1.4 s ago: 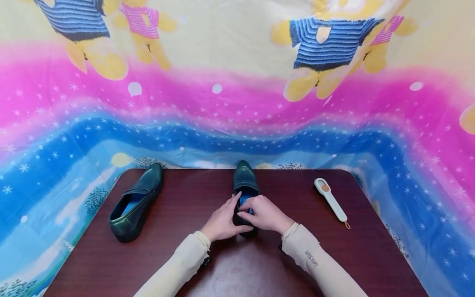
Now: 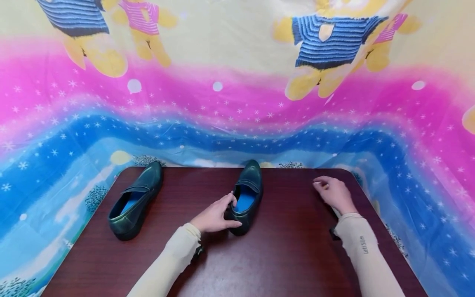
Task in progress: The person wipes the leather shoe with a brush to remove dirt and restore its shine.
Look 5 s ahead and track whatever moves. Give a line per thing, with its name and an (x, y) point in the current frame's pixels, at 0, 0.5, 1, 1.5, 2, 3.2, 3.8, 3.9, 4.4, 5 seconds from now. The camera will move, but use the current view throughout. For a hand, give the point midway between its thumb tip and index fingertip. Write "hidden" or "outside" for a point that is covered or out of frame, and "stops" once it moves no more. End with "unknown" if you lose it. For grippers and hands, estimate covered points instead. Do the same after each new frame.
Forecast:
dark green leather loafer: (246, 196) (247, 195) (250, 196) (253, 195) (254, 195) (253, 186) stops
white and orange shoe brush: (332, 200) (330, 197) (329, 195) (316, 187) (305, 177) (249, 189) (234, 189) (238, 187) (248, 186) (228, 192)
left hand: (240, 216) (240, 206) (233, 197) (230, 192) (231, 190) stops
right hand: (316, 183) (334, 202) (330, 201) (322, 187) (308, 182) (251, 191) (236, 192) (242, 190) (250, 191) (232, 197)

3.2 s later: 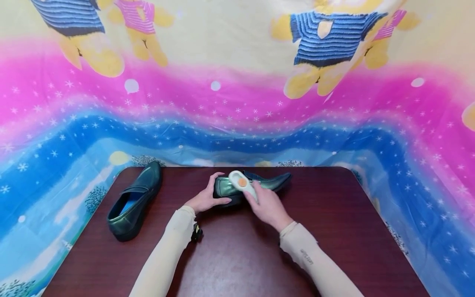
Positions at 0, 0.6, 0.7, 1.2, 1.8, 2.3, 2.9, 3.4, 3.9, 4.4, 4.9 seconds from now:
white and orange shoe brush: (248, 188) (233, 189) (237, 186) (247, 186) (228, 192) (255, 185) (229, 195) (260, 188) (233, 197) (260, 194) (258, 189)
right hand: (250, 191) (235, 191) (241, 190) (250, 190) (231, 196) (257, 189) (233, 200) (262, 194) (239, 202) (263, 200) (262, 194)

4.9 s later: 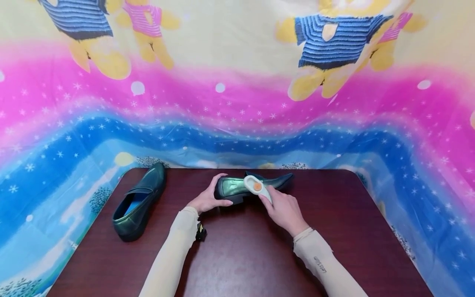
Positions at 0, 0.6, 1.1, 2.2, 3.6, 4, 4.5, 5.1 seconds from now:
white and orange shoe brush: (262, 191) (259, 185) (275, 184) (291, 187) (279, 188) (278, 185) (299, 179) (273, 187)
right hand: (265, 196) (261, 191) (276, 190) (292, 192) (279, 193) (281, 191) (301, 184) (275, 191)

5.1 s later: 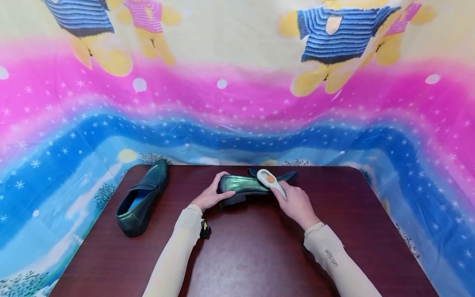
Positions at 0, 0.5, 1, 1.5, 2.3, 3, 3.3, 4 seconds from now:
white and orange shoe brush: (275, 185) (305, 179) (281, 193) (302, 184) (285, 184) (305, 174) (287, 187) (309, 177)
right hand: (277, 188) (306, 183) (284, 196) (303, 187) (288, 189) (306, 179) (290, 191) (310, 179)

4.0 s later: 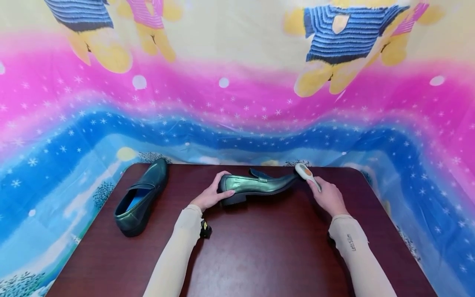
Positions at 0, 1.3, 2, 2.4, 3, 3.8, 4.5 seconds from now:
dark green leather loafer: (258, 185) (262, 193) stops
white and orange shoe brush: (310, 178) (284, 200) (309, 188) (286, 193) (311, 186) (296, 187) (279, 179)
left hand: (234, 182) (246, 189) stops
right hand: (312, 180) (286, 206) (310, 195) (289, 200) (315, 192) (298, 189) (283, 183)

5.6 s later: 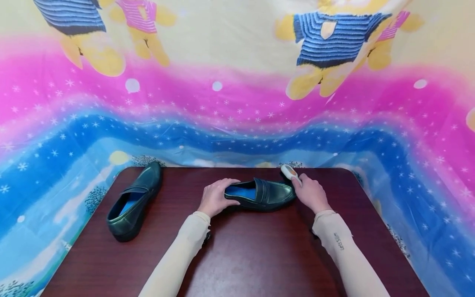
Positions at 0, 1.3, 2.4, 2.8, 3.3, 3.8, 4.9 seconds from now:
white and orange shoe brush: (294, 177) (307, 178) (284, 186) (289, 187) (271, 182) (252, 193) (254, 198)
left hand: (243, 192) (246, 188) (224, 193) (234, 193) (228, 181) stops
right hand: (298, 181) (310, 182) (288, 191) (291, 191) (272, 187) (256, 197) (257, 201)

